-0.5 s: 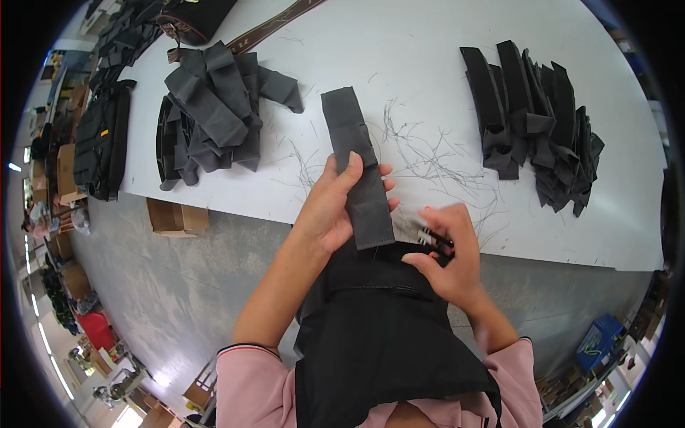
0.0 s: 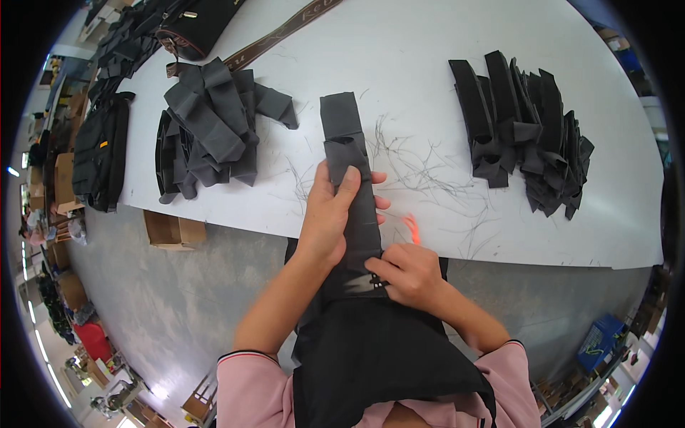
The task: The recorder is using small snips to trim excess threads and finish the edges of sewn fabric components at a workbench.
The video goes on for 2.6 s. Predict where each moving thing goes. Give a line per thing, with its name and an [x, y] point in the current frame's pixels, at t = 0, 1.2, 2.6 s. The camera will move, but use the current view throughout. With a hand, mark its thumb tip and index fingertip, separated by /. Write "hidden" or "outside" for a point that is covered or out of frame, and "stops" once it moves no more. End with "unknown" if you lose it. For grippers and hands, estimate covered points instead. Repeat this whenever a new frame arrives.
dark gray fabric strip: [351, 187] [350, 189] [376, 223]
small thread snips: [370, 282] [389, 248] [424, 183]
left hand: [356, 165]/[355, 161] [346, 173]/[353, 170] [371, 239]/[363, 218]
right hand: [382, 272]/[373, 266] [396, 256]/[393, 242] [408, 172]/[404, 185]

